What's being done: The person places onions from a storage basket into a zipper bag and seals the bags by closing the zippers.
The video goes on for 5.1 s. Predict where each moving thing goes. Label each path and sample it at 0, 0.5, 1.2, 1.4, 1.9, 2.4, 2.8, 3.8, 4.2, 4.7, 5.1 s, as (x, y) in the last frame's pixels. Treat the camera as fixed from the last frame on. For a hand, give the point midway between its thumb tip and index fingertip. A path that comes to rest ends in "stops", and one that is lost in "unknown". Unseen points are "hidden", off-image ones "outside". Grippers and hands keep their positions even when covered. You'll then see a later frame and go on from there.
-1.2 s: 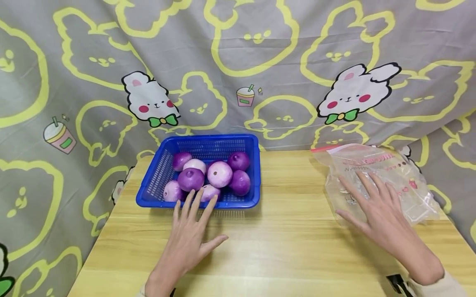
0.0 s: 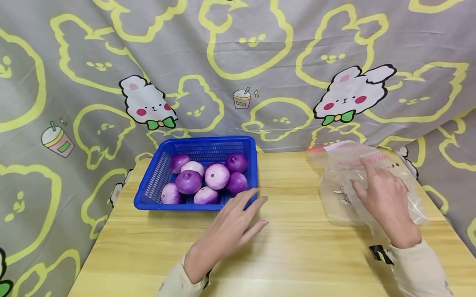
clear zipper bag with pale pink zipper: (366, 183) (356, 184) (338, 183) (326, 181) (309, 177) (285, 168) (287, 165) (296, 174) (302, 177) (306, 179) (299, 185)
left hand: (268, 211) (290, 206) (295, 185) (290, 180) (286, 189) (293, 202) (290, 208) (280, 207) (272, 203) (268, 206) (269, 206)
right hand: (361, 171) (348, 175) (334, 184) (323, 186) (313, 188) (301, 183) (310, 169) (323, 171) (326, 178) (341, 176) (316, 181)

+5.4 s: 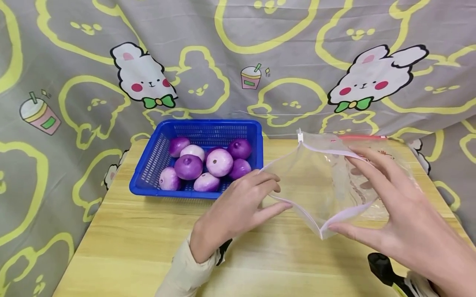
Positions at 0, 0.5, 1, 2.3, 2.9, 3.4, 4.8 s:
pale purple onion: (219, 163) (219, 163) (219, 163) (222, 163) (222, 163) (222, 163) (234, 157)
left hand: (286, 201) (288, 201) (285, 196) (229, 158) (226, 163) (225, 163) (237, 158)
right hand: (341, 195) (355, 188) (342, 190) (332, 187) (327, 183) stops

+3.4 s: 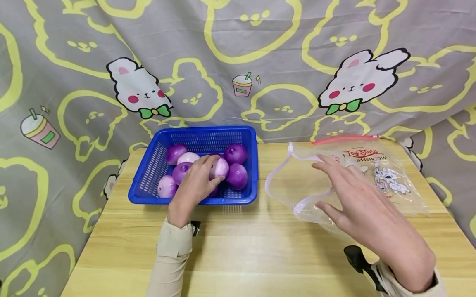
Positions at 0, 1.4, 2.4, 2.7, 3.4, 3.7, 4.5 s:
clear zipper bag with pale pink zipper: (307, 186) (305, 188) (299, 189) (297, 189) (291, 188) (291, 189) (296, 186)
pale purple onion: (217, 168) (226, 162) (238, 167) (245, 173) (262, 186) (264, 188) (311, 209)
left hand: (221, 168) (231, 163) (242, 169) (249, 175) (267, 189) (269, 190) (243, 175)
right hand: (317, 184) (317, 186) (313, 187) (311, 188) (300, 191) (304, 188) (310, 181)

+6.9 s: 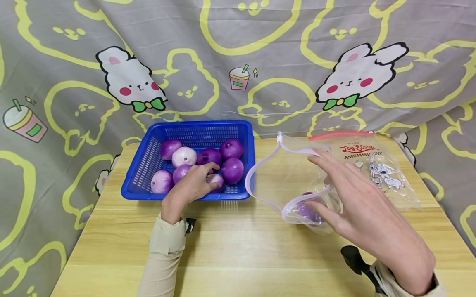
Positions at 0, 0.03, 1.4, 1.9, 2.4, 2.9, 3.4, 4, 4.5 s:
white and purple onion: (213, 181) (213, 181) (229, 163) (230, 166) (227, 163) (227, 159) (228, 157) (232, 161) (243, 169)
left hand: (220, 176) (220, 176) (233, 164) (233, 167) (231, 165) (230, 163) (232, 163) (236, 168) (247, 177)

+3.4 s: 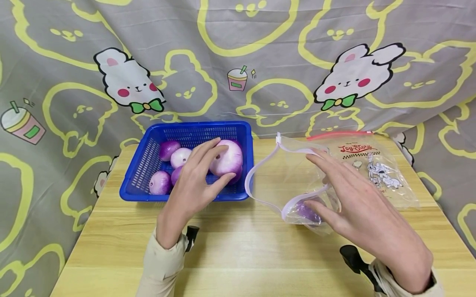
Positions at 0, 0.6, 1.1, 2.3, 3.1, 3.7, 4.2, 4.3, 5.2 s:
white and purple onion: (226, 158) (231, 161) (242, 170) (267, 190) (312, 180) stops
dark purple onion: (234, 177) (234, 177) (234, 177) (234, 177) (234, 177) (234, 177) (234, 177) (234, 177) (244, 173)
left hand: (230, 164) (235, 168) (246, 178) (267, 191) (261, 187) (248, 175) (240, 166) (240, 166) (238, 170)

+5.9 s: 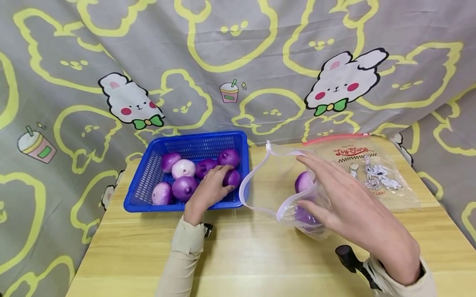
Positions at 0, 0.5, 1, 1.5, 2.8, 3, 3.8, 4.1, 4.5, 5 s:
clear zipper bag with pale pink zipper: (288, 189) (287, 189) (282, 192) (281, 192) stops
dark purple onion: (230, 179) (229, 177) (224, 174) (221, 170) (241, 179) (248, 185) (249, 187) (275, 198) stops
left hand: (234, 178) (230, 175) (226, 172) (224, 168) (246, 182) (254, 187) (254, 189) (251, 189) (236, 181) (217, 170)

